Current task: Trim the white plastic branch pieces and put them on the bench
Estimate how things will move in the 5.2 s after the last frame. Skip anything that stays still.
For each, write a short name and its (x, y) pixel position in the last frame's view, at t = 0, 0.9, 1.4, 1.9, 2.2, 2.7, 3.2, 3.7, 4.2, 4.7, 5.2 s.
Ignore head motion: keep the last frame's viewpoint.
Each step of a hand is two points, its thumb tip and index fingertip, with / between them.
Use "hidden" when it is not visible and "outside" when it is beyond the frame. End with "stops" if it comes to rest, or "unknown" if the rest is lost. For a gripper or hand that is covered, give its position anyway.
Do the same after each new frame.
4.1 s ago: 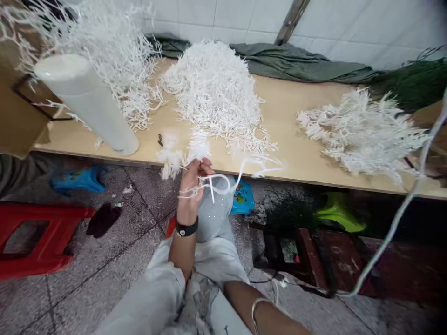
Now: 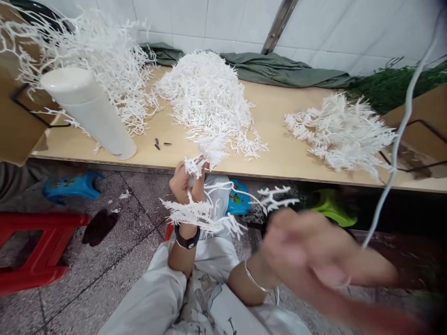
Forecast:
white plastic branch piece: (210, 191) (234, 204) (234, 190) (231, 197) (226, 190) (223, 186) (229, 201) (218, 187) (221, 186) (225, 193) (223, 199)
left hand: (202, 164)/(207, 163) (195, 182)/(205, 162) (232, 178)/(236, 180) (230, 175)/(221, 171) (230, 178)/(219, 175) (221, 170)/(213, 164) (161, 198)/(219, 170) (221, 176)/(225, 180) (224, 171)/(228, 182) (225, 170)/(227, 190) (224, 177)/(216, 200)

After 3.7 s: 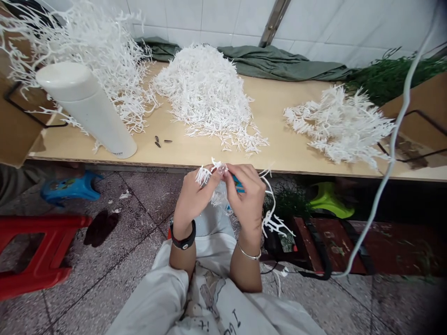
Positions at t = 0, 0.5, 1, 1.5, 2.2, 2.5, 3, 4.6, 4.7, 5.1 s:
white plastic branch piece: (222, 182) (225, 181) (230, 188) (229, 194) (238, 210) (235, 202) (234, 196) (231, 190) (231, 191) (226, 195)
left hand: (225, 171)/(228, 175) (228, 166)/(231, 177) (229, 165)/(231, 185) (230, 171)/(221, 195) (218, 157)/(213, 186) (222, 155)/(212, 184) (231, 155)/(228, 179) (220, 150)/(220, 182) (219, 150)/(218, 183) (223, 152)/(222, 175)
right hand: (227, 174)/(220, 170) (231, 173)/(222, 179) (244, 170)/(235, 189) (245, 173)/(236, 189) (305, 174)/(285, 205) (300, 168)/(273, 186) (264, 154)/(264, 150) (256, 176)/(249, 201) (262, 176)/(253, 202) (287, 168)/(275, 166)

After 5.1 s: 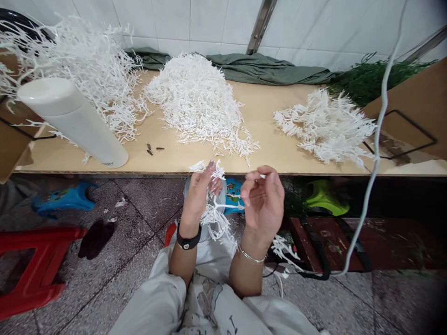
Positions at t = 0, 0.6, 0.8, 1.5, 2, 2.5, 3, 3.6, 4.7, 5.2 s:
white plastic branch piece: (217, 203) (219, 201) (218, 201) (226, 219) (227, 222) (225, 216) (223, 221) (219, 219) (224, 216) (229, 204)
left hand: (211, 160)/(212, 182) (219, 168)/(219, 183) (218, 168)/(219, 183) (219, 164)/(211, 192) (231, 172)/(217, 201) (233, 178)/(229, 194) (234, 180)/(222, 198) (198, 170)/(195, 197) (198, 180)/(209, 181) (223, 179)/(235, 167)
right hand: (272, 174)/(261, 174) (217, 186)/(226, 175) (216, 187)/(222, 177) (240, 186)/(234, 203) (302, 178)/(286, 199) (246, 181)/(239, 181) (245, 180)/(247, 193) (322, 190)/(297, 190) (295, 181)/(271, 182) (247, 191)/(237, 201)

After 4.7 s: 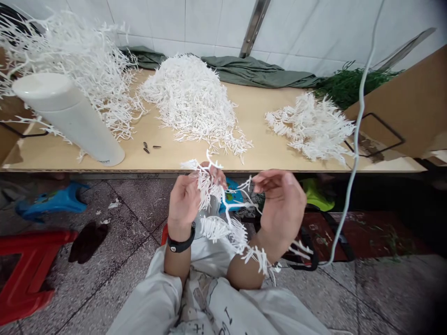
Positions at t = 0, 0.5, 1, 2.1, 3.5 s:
white plastic branch piece: (222, 207) (226, 197) (232, 191) (233, 198) (232, 225)
left hand: (197, 174)/(207, 175) (220, 173)/(231, 162) (237, 185)/(231, 176) (237, 179)/(236, 183) unknown
right hand: (285, 174)/(264, 175) (242, 184)/(233, 194) (256, 181)/(247, 172) (247, 172)/(242, 172) (263, 207)/(261, 226)

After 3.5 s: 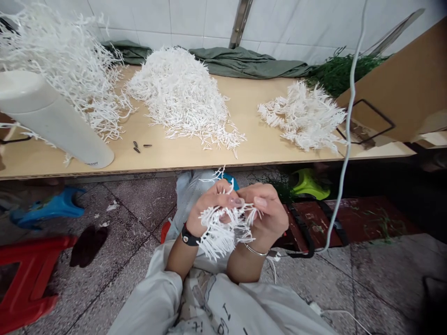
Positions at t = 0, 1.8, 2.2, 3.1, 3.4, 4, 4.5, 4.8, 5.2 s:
white plastic branch piece: (223, 221) (210, 222) (195, 210) (201, 196) (201, 197) (201, 204) (197, 199) (201, 197) (200, 192)
right hand: (253, 201)/(252, 220) (245, 201)/(246, 225) (295, 184)/(269, 208) (215, 184)/(212, 186) (215, 183)/(217, 201) (223, 181)/(233, 207) (264, 185)/(245, 219) (233, 177)/(221, 190) (250, 160)/(236, 184)

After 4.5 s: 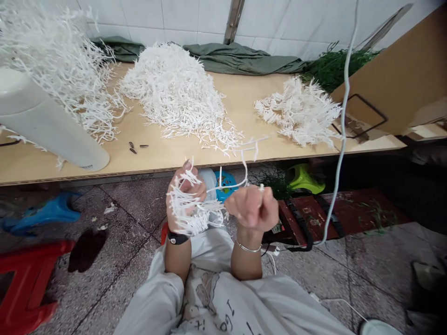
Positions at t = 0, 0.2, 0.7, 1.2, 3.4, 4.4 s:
white plastic branch piece: (198, 200) (201, 197) (200, 192) (198, 192) (207, 203) (199, 208)
left hand: (189, 161)/(183, 188) (197, 160)/(190, 189) (198, 157)/(192, 178) (193, 154)/(186, 177) (205, 165)/(203, 188) (196, 163)/(193, 189)
right hand: (266, 184)/(247, 218) (234, 176)/(221, 190) (250, 157)/(236, 182) (228, 168)/(230, 161) (246, 178)/(239, 202) (249, 191)/(244, 208)

